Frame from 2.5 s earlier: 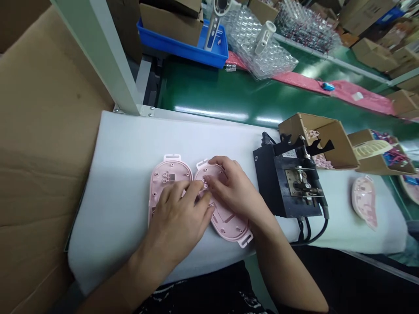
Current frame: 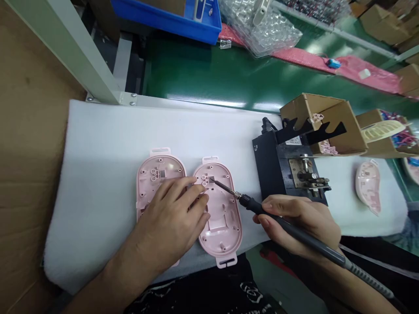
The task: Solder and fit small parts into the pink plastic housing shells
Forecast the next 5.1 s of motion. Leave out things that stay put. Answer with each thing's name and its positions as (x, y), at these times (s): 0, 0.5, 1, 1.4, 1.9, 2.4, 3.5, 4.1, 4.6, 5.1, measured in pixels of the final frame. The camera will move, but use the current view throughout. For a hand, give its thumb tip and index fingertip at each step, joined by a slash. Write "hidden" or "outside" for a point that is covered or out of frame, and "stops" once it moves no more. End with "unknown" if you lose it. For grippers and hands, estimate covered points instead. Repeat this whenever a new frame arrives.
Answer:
soldering iron: (291, 229) (287, 228) (287, 228) (289, 228) (289, 228) (296, 235) (217, 213) (217, 213) (218, 213) (221, 213)
left hand: (208, 210)/(210, 197) (207, 211)/(210, 198) (208, 211)/(209, 197) (209, 209)/(210, 197) (208, 211)/(210, 197) (210, 214)/(212, 200) (161, 227)/(165, 209) stops
right hand: (260, 214)/(266, 214) (256, 213)/(261, 213) (259, 210)/(262, 214) (259, 212)/(262, 214) (260, 209)/(263, 214) (268, 217)/(271, 211) (202, 199)/(201, 206) (202, 198)/(201, 206) (203, 199)/(202, 208) (202, 196)/(205, 205)

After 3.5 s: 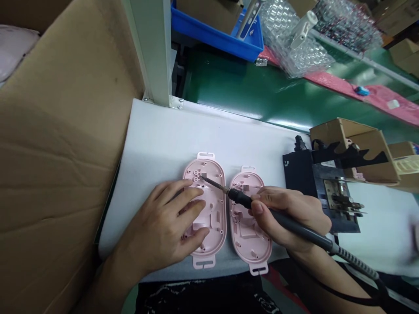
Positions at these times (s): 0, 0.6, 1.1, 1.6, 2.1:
soldering iron: (278, 216) (279, 216) (279, 217) (283, 216) outside
left hand: (205, 223)/(207, 206) (204, 223)/(208, 206) (204, 222)/(207, 206) (203, 222)/(207, 206) (215, 247)/(213, 207)
right hand: (251, 202)/(255, 208) (252, 201)/(255, 208) (252, 202)/(256, 210) (253, 199)/(258, 208) (378, 208)/(395, 198)

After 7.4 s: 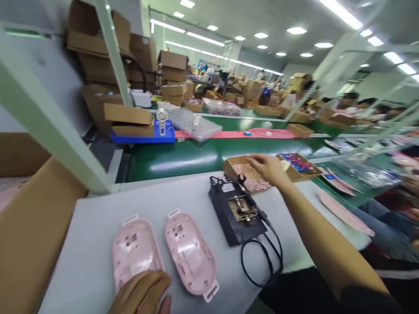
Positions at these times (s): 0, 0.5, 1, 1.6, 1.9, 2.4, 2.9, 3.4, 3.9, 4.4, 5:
pink plastic housing shell: (137, 257) (137, 257) (137, 257) (137, 257) (137, 257) (137, 257) (137, 257) (137, 257) (138, 280) (137, 278) (135, 278)
pink plastic housing shell: (191, 254) (191, 254) (195, 257) (195, 258) (192, 261) (191, 265) (190, 270) stops
small pink plastic part: hidden (158, 279) hidden hidden hidden hidden (150, 253) (117, 255) hidden hidden hidden
right hand: (245, 164)/(245, 165) (166, 269)/(160, 266) (179, 239)/(168, 239) (179, 234)/(171, 232) (183, 231)/(175, 225) (187, 227)/(176, 219) (168, 254)/(162, 235) (125, 252)/(118, 254) (128, 240)/(123, 242) (126, 243)/(118, 244) (122, 246)/(115, 252)

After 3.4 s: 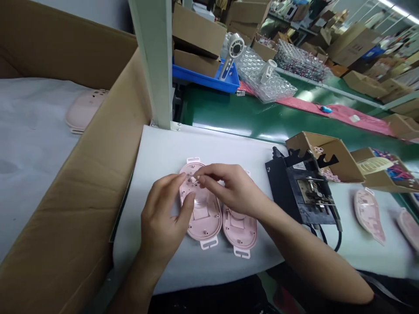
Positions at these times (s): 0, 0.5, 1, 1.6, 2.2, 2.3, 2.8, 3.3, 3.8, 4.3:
pink plastic housing shell: (240, 218) (240, 218) (240, 218) (240, 218) (240, 218) (240, 218) (240, 218) (240, 218) (240, 218) (253, 212)
left hand: (190, 194)/(190, 178) (187, 192)/(189, 182) (186, 192)/(190, 183) (186, 189)/(185, 174) (186, 191)/(192, 181) (186, 191)/(192, 180) (187, 190)/(191, 183) (187, 192)/(194, 180) (188, 192)/(197, 181) (206, 195)/(204, 180)
right hand: (201, 180)/(192, 179) (194, 171)/(187, 172) (193, 173)/(184, 171) (194, 174)/(186, 177) (195, 177)/(194, 182) (195, 177)/(193, 182) (189, 174)/(188, 177) (198, 172)/(186, 159) (216, 172)/(208, 155) (272, 207)/(264, 191)

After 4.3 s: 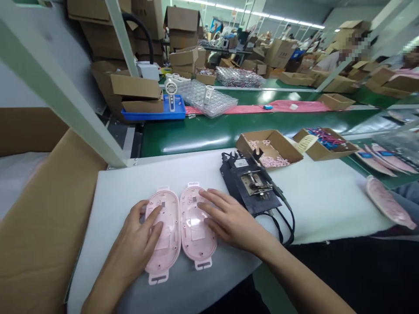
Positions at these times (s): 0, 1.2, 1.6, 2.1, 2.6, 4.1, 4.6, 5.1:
soldering iron: (272, 184) (247, 204) (243, 210) (240, 214) (239, 214) (242, 216) (207, 206) (198, 206)
right hand: (213, 215)/(204, 203) (244, 203)/(236, 191) (231, 206)/(234, 210) (228, 210)/(230, 213) (227, 211)/(229, 214) (231, 212)/(230, 214) (199, 200)/(194, 205) (193, 203)/(188, 206)

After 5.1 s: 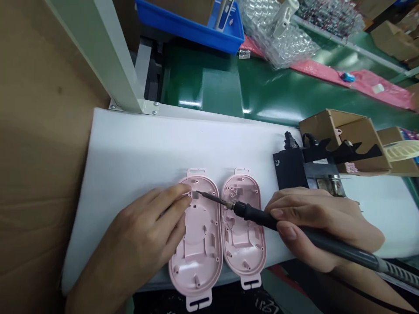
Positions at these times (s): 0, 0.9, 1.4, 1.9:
soldering iron: (301, 234) (287, 236) stops
right hand: (275, 215)/(277, 226) (259, 222)/(261, 228) (257, 222)/(260, 227) (257, 218)/(260, 226)

